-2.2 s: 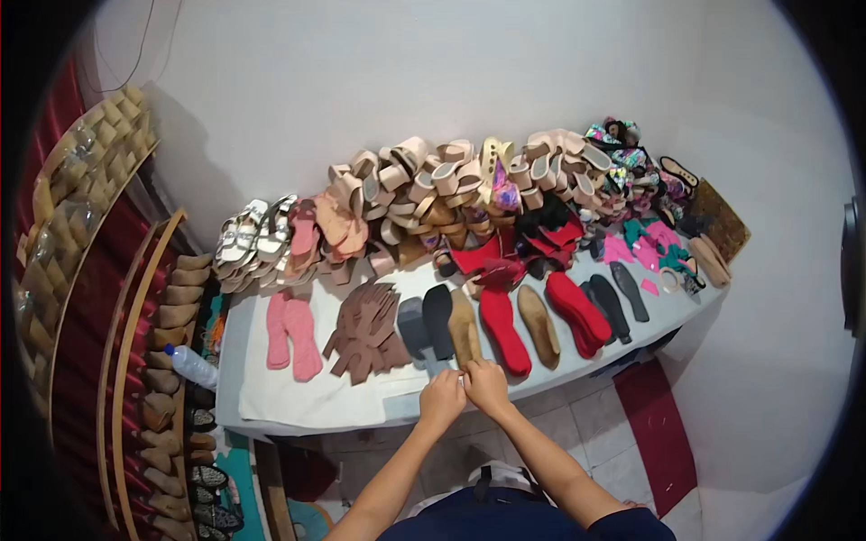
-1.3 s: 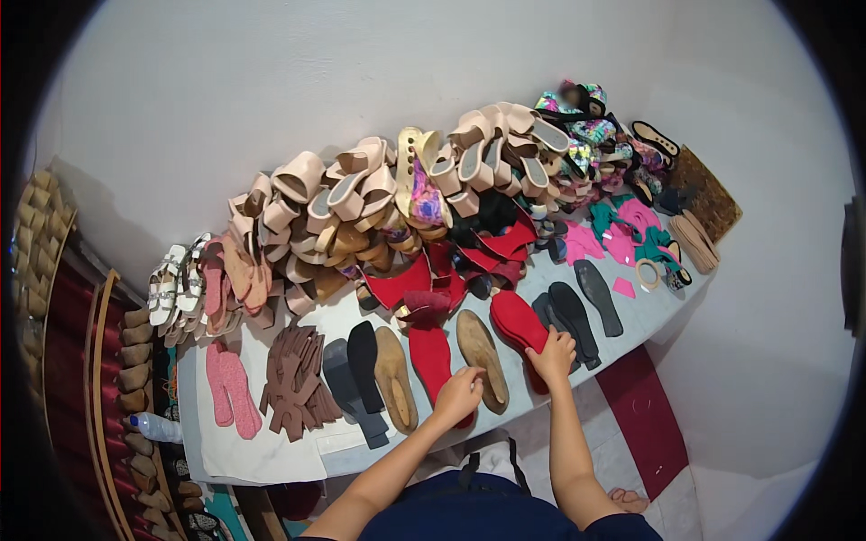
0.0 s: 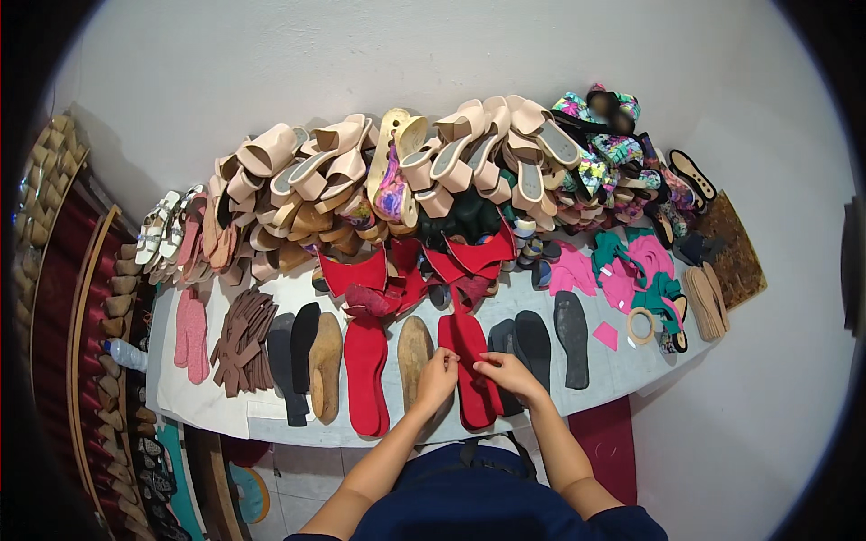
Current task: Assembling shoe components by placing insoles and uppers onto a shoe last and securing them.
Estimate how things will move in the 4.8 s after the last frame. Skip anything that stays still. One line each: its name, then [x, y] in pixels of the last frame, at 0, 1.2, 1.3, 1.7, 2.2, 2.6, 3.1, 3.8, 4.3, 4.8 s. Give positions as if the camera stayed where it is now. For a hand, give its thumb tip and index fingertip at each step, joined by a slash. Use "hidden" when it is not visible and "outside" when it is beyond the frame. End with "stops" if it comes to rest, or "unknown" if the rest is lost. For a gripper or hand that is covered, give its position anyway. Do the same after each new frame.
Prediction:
red insole: [470, 349] [374, 344] [368, 343] [345, 350] [340, 344] [350, 349] hidden hidden hidden hidden
wooden shoe last: [415, 362] [415, 362] [415, 362] [415, 362] [421, 368] [404, 361] [383, 359] [383, 361] [376, 348] [379, 351]
maroon shoe upper with red lining: [480, 253] [480, 253] [480, 253] [480, 253] [480, 253] [480, 253] [480, 253] [480, 253] [492, 243] [419, 274]
left hand: [455, 358]/[453, 354] [389, 353]/[382, 339] [382, 349]/[378, 338] [332, 329]/[375, 332] [326, 327]/[373, 330] [337, 330]/[378, 328] [354, 335]/[388, 331] [348, 334]/[390, 335] [340, 323]/[391, 330] [344, 322]/[395, 332]
right hand: [477, 366]/[480, 365] [388, 375]/[404, 345] [382, 378]/[399, 346] [371, 378]/[385, 353] [411, 386]/[430, 357] [398, 384]/[417, 346] [375, 385]/[388, 344] [387, 339]/[399, 319] [475, 259]/[480, 249] [427, 247]/[423, 238]

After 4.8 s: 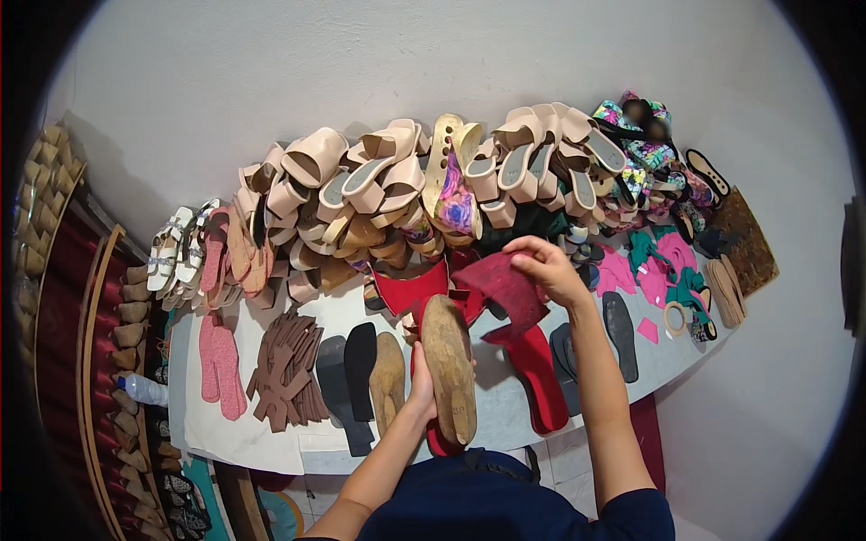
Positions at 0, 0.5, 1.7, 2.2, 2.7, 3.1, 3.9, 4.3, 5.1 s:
wooden shoe last: [449, 368] [467, 407] [459, 413] [459, 413] [459, 412] [459, 413] stops
maroon shoe upper with red lining: [505, 288] [466, 361] [458, 362] [458, 368] [461, 372] [461, 374] [463, 378] [460, 381] [455, 387]
left hand: [413, 342]/[465, 347] [450, 369]/[495, 387] [433, 377]/[483, 391] [424, 379]/[480, 394] [428, 381]/[476, 395] [427, 382]/[473, 395] [435, 390]/[452, 388] [400, 388]/[421, 377] [418, 369]/[421, 368]
right hand: [515, 260]/[506, 251] [431, 334]/[429, 328] [495, 347]/[484, 348] [500, 365]/[482, 358] [501, 370]/[480, 360] [500, 372]/[475, 363] [507, 368]/[467, 361] unknown

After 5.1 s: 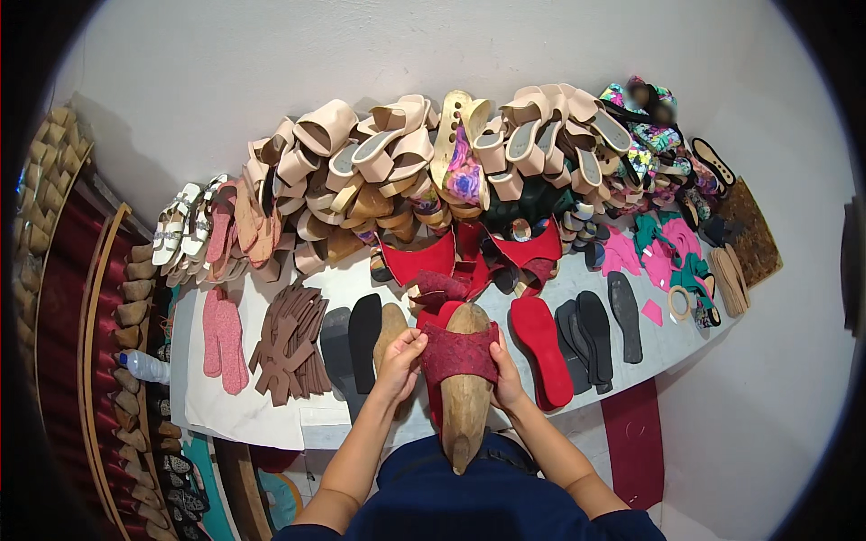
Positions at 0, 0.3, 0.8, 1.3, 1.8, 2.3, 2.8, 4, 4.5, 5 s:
left hand: [422, 338]/[425, 337] [422, 339]/[425, 339] [433, 339]/[433, 341] [434, 339]/[437, 338] [427, 324]/[437, 330] [422, 322]/[439, 334] [436, 317]/[454, 328] [430, 343]/[463, 332] [439, 343]/[450, 339] [433, 344]/[442, 340]
right hand: [493, 344]/[477, 321] [495, 342]/[482, 317] [505, 334]/[477, 332] [512, 336]/[479, 332] [507, 334]/[467, 331] [515, 333]/[470, 330] unknown

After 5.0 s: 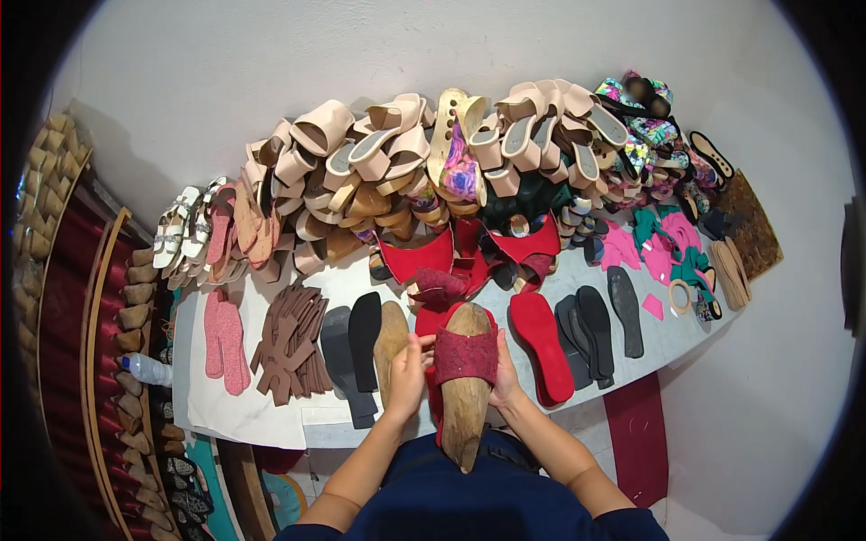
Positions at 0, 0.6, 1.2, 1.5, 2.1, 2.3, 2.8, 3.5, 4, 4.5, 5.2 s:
wooden shoe last: [465, 387] [457, 388] [454, 391] [450, 389] [445, 389] [444, 385] [457, 383] [463, 386] [470, 380] [465, 378] [459, 380]
maroon shoe upper with red lining: [465, 357] [458, 358] [454, 360] [448, 355] [442, 357] [439, 351] [456, 350] [463, 354] [472, 344] [467, 343] [460, 346]
left hand: [431, 341]/[440, 337] [437, 341]/[443, 335] [428, 344]/[436, 337] [423, 343]/[432, 332] [415, 343]/[425, 335] [411, 339]/[422, 331] [425, 336]/[438, 329] [426, 363]/[439, 346] [453, 410]/[447, 369] [466, 403]/[456, 370] [412, 336]/[434, 329]
right hand: [504, 328]/[458, 327] [497, 331]/[481, 322] [491, 329]/[485, 325] [481, 327]/[473, 341] [475, 337]/[475, 360] [470, 341]/[472, 366] [487, 319]/[462, 326] [495, 328]/[465, 325] [508, 325]/[477, 318] [509, 326]/[489, 306] [477, 343]/[471, 314]

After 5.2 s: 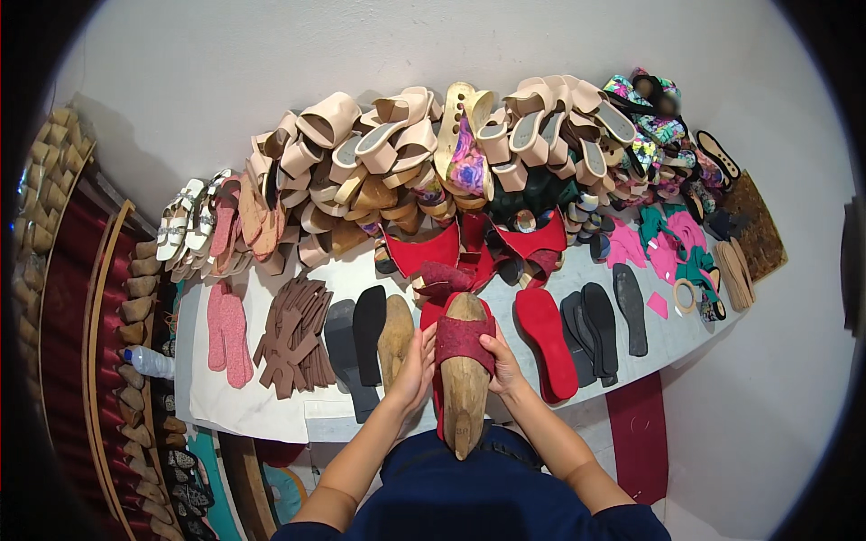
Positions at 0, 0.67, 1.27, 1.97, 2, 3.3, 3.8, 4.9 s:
red insole: hidden hidden hidden [448, 373] [448, 374] [464, 374] [482, 373] [474, 374]
wooden shoe last: [464, 375] [448, 376] [437, 362] [438, 394] [439, 398] [450, 405] [461, 405] [456, 410]
maroon shoe upper with red lining: [465, 341] [458, 334] [437, 307] [419, 360] [419, 362] [439, 352] [461, 349] [452, 352]
left hand: [417, 330]/[440, 323] [444, 376]/[434, 328] [422, 354]/[421, 315] [413, 359]/[429, 328] [414, 360]/[432, 330] [458, 385]/[445, 341] [477, 387]/[462, 334] [473, 387]/[459, 339]
right hand: [482, 338]/[476, 309] [498, 321]/[488, 297] [455, 379]/[455, 349] [462, 380]/[479, 341] [463, 370]/[481, 332] [497, 307]/[490, 293] [514, 280]/[504, 271] [503, 320]/[509, 303]

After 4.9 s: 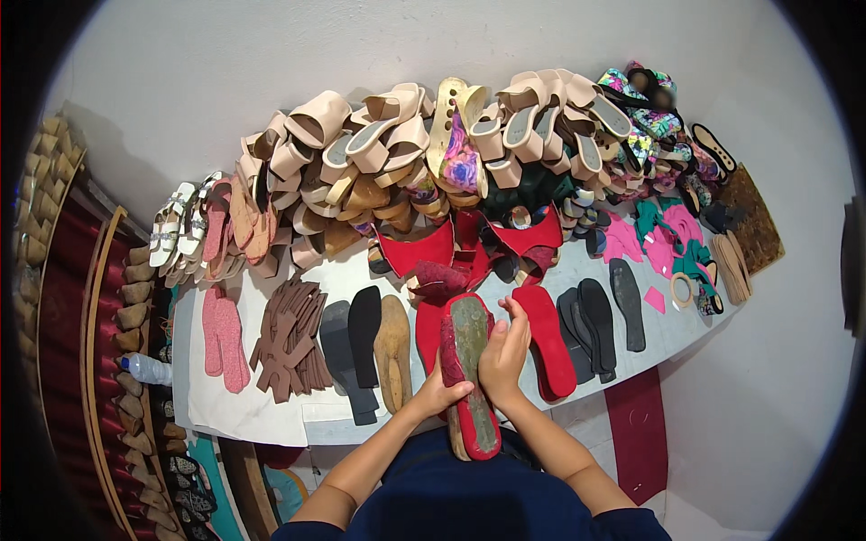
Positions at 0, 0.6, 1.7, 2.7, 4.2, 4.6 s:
maroon shoe upper with red lining: [449, 353] [457, 352] [439, 360] [433, 359] [435, 369] [434, 371]
left hand: [472, 388]/[456, 340] [477, 387]/[452, 336] [440, 369]/[430, 352] [446, 371]/[443, 359] [420, 325]/[439, 324] [412, 346]/[447, 335]
right hand: [500, 321]/[506, 303] [482, 308]/[472, 301] [455, 309]/[456, 303] [452, 313]/[452, 305] [449, 312]/[447, 302] [483, 297]/[445, 299]

